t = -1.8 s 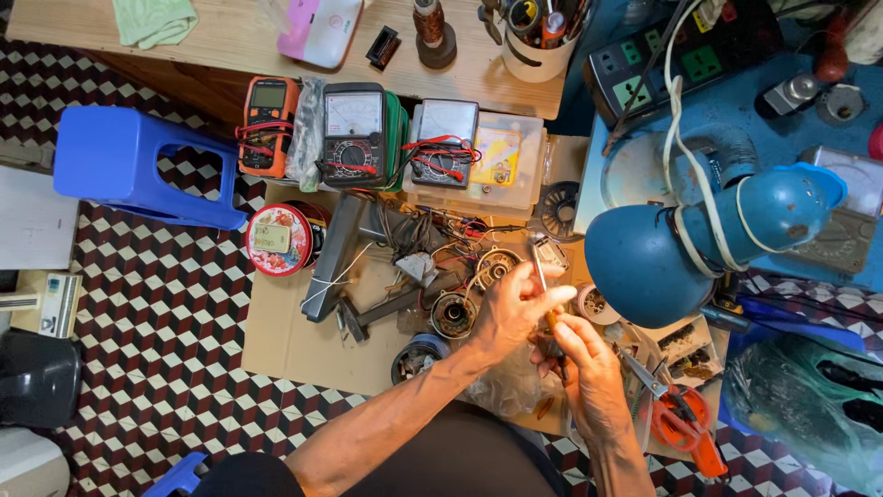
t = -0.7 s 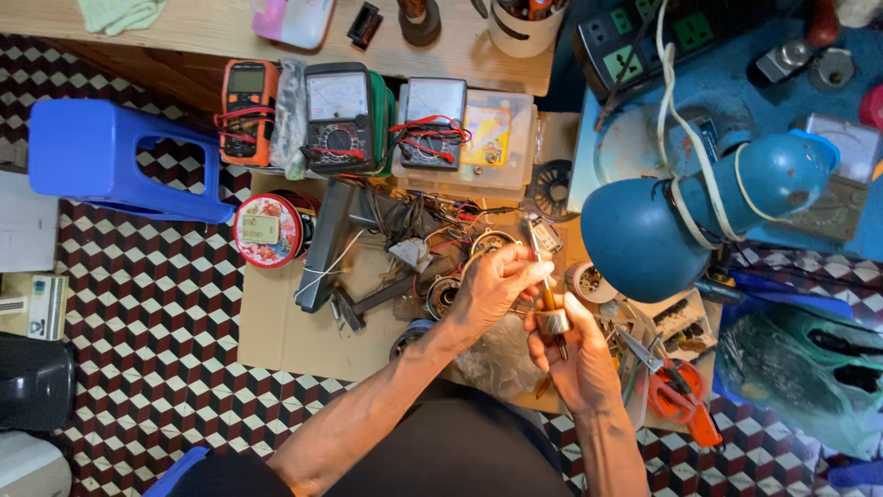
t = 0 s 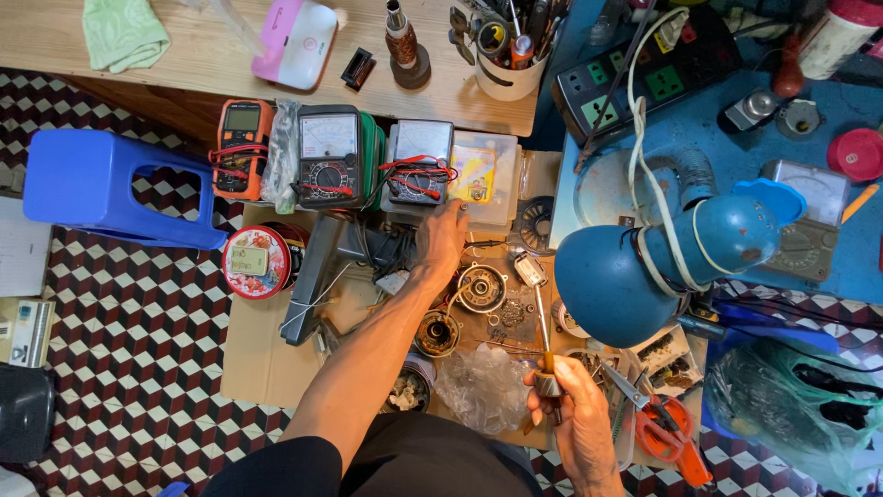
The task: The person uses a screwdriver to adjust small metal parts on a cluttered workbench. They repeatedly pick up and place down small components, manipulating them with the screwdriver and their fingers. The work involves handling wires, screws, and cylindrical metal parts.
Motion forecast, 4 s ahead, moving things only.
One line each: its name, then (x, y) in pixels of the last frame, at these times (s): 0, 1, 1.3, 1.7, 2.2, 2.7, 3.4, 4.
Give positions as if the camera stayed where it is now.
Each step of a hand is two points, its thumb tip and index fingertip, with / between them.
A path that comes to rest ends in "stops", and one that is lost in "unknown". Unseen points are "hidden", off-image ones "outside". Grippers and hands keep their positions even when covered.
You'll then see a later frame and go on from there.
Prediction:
motor rotor with long steel shaft: (548, 362) (547, 382) (548, 399) (536, 392) (529, 382) (530, 376) (529, 378) (531, 383)
small metal bushing: hidden (511, 311) (509, 337) (534, 376) (527, 369) (528, 363) (527, 364) (525, 371)
left hand: (469, 215)/(460, 195) (491, 310)/(512, 296) (497, 335)/(513, 326) (520, 379)/(539, 372) (511, 371)/(526, 364) (511, 362)/(526, 358) (513, 366)/(531, 357) (501, 371)/(498, 361)
right hand: (564, 366)/(541, 362) (561, 402)/(549, 393) (552, 416)/(546, 401) (548, 412)/(528, 402) (539, 399)/(522, 390) (536, 395)/(524, 385) (537, 396)/(522, 386) (538, 401)/(529, 394)

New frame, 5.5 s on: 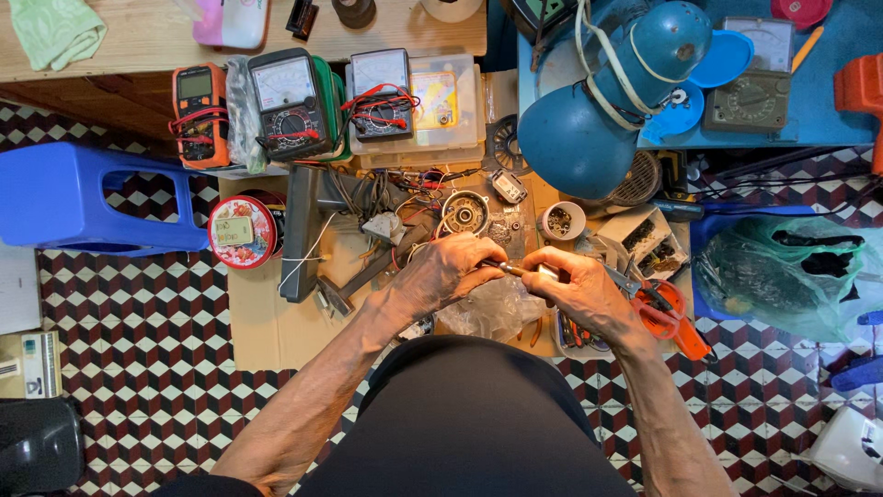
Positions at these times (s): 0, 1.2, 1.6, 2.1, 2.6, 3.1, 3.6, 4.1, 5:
motor rotor with long steel shaft: (530, 275) (500, 259) (492, 252) (491, 250) (492, 248) (492, 248) (492, 243) (530, 288) (580, 281)
small metal bushing: (502, 265) (491, 250) (483, 240) (485, 241) (486, 239) (486, 239) (485, 232) (438, 176) hidden
left hand: (500, 276)/(501, 258) (453, 227)/(455, 216) (471, 242)/(485, 240) (474, 245)/(487, 242) (477, 248)/(493, 245) (478, 246)/(493, 244) (481, 237)/(490, 236) (435, 188)/(436, 186) (451, 84)/(439, 79)
right hand: (526, 277)/(522, 275) (516, 264)/(501, 259) (508, 259)/(490, 256) (499, 262)/(490, 255) (500, 263)/(490, 255) (499, 264)/(492, 256) (504, 254)/(494, 251) (542, 296)/(532, 295) (589, 283)/(578, 282)

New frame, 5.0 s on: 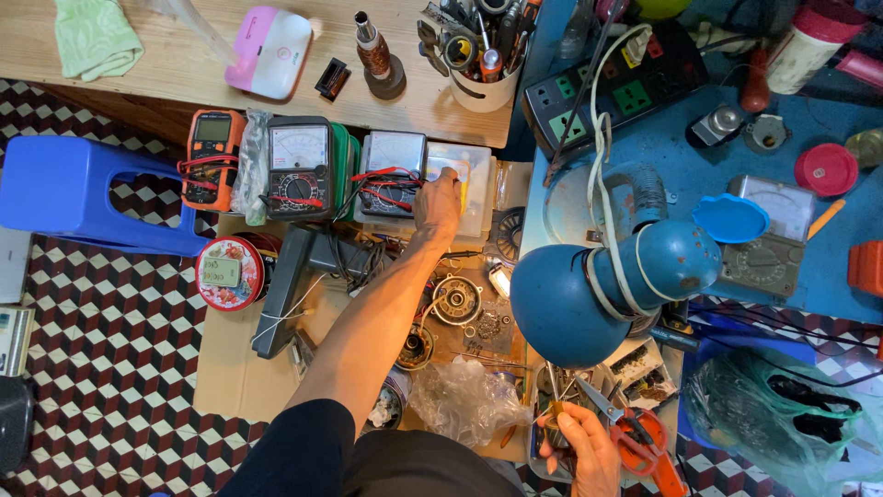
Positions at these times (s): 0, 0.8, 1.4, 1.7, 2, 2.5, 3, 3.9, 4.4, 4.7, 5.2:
motor rotor with long steel shaft: (557, 409) (517, 406) (497, 411) (493, 412) (491, 404) (485, 388) (485, 396) stops
small metal bushing: hidden hidden (467, 349) (464, 355) (466, 368) (474, 390) (477, 394) (478, 397) (479, 398) (479, 393) (475, 387)
left hand: (463, 178)/(452, 170) (462, 281)/(470, 277) (456, 336)/(474, 331) (456, 345)/(473, 333) (463, 357)/(473, 350) (468, 383)/(482, 376) (472, 387)/(483, 379) (473, 392)/(487, 383) (474, 393)/(486, 382) (476, 389)/(487, 382) (468, 381)/(484, 375)
right hand: (566, 415)/(556, 407) (526, 418)/(515, 410) (504, 427)/(499, 415) (499, 425)/(494, 415) (486, 419)/(491, 405) (482, 411)/(488, 395) (479, 418)/(485, 397) (480, 419)/(488, 397) stops

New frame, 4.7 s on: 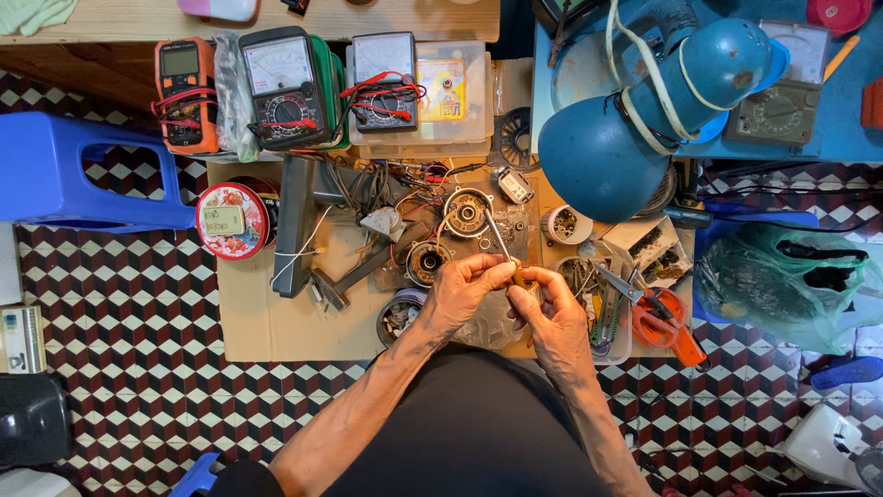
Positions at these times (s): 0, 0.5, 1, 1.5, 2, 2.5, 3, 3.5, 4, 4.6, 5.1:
left hand: (506, 269)/(514, 266) (498, 262)/(511, 258) (497, 261)/(508, 257) (488, 256)/(497, 270) (489, 258)/(501, 264) (493, 259)/(503, 262) (494, 258)/(506, 261) (498, 258)/(509, 259) (501, 267)/(508, 254) stops
right hand: (516, 292)/(519, 276) (510, 290)/(520, 270) (514, 290)/(529, 269) (516, 291)/(538, 260) (520, 294)/(539, 261) (521, 292)/(541, 261) (523, 292)/(542, 262) (529, 289)/(546, 261) (533, 282)/(538, 261) stops

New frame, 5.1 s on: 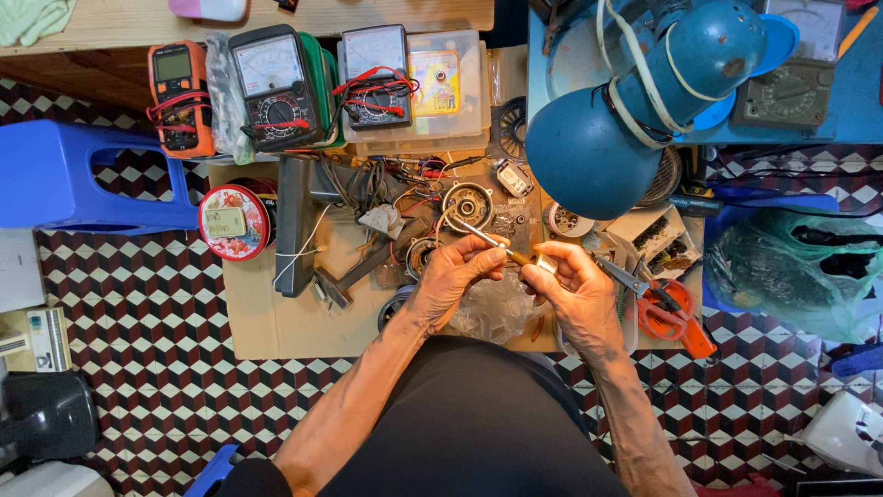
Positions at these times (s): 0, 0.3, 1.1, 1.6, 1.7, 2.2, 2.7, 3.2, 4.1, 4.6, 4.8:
motor rotor with long steel shaft: (519, 258) (519, 258) (545, 262) (594, 298) (608, 305) (592, 310) (569, 336) (597, 362) (561, 309) (501, 313) (482, 307)
small metal bushing: (504, 250) (504, 250) (475, 207) (474, 128) (478, 159) (366, 251) (355, 299) (356, 291) stops
crumpled clear plastic bag: (494, 309) (494, 309) (494, 309) (494, 309) (494, 309) (494, 309) (494, 309) (494, 309) (501, 300) (476, 311) (488, 299)
left hand: (495, 255)/(505, 246) (498, 257)/(505, 246) (467, 206)/(472, 201) (479, 130)/(465, 126) (484, 162)/(469, 154) (373, 252)/(369, 244) (365, 297)/(358, 289) (360, 302)/(348, 287) (481, 316)/(484, 304) (453, 331)/(444, 323) (461, 335)/(455, 324)
right hand: (531, 274)/(536, 250) (532, 274)/(536, 250) (557, 268)/(550, 253) (612, 306)/(596, 293) (625, 312)/(610, 297) (606, 318)/(593, 302) (585, 348)/(569, 326) (615, 373)/(594, 354) (566, 325)/(550, 299) (507, 326)/(491, 304) (490, 319)/(473, 308)

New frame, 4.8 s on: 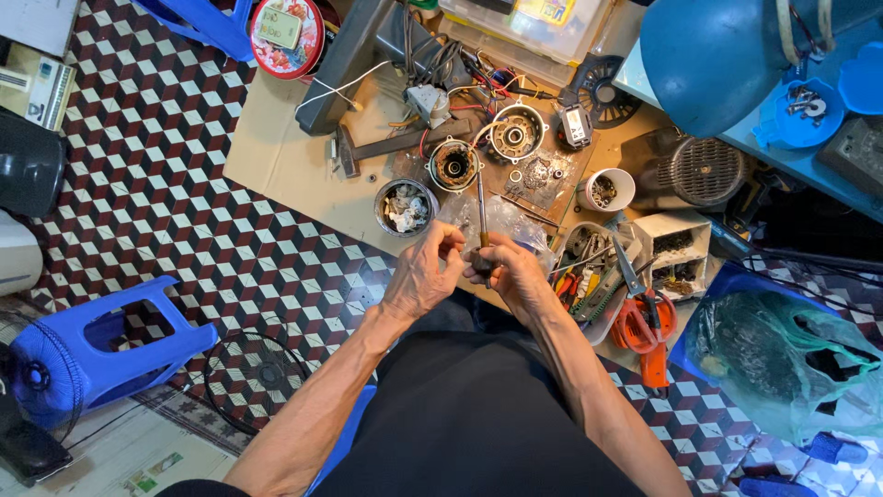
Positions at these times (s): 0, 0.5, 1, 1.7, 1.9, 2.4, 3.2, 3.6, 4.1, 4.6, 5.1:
motor rotor with long steel shaft: (484, 240) (498, 236) (495, 237) (482, 256) (488, 249) (479, 259) (485, 255) (546, 258) (583, 255) (586, 234) (616, 238)
small metal bushing: hidden hidden hidden hidden hidden hidden hidden hidden (526, 178) (565, 125) (597, 131)
left hand: (454, 251)/(454, 237) (450, 249)/(456, 242) (447, 256)/(449, 250) (474, 247)/(475, 247) (487, 244)/(498, 236) (464, 217)/(466, 198) (469, 221)/(471, 223) (467, 223)/(473, 207) (507, 177)/(523, 170) (544, 120)/(560, 126) (592, 139)/(602, 120)
right hand: (487, 253)/(474, 239) (498, 249)/(485, 236) (495, 252)/(484, 234) (482, 270)/(474, 249) (483, 264)/(476, 244) (474, 272)/(468, 253) (480, 268)/(481, 249) (540, 276)/(537, 253) (575, 271)/(584, 242) (576, 243)/(591, 223) (609, 247)/(621, 229)

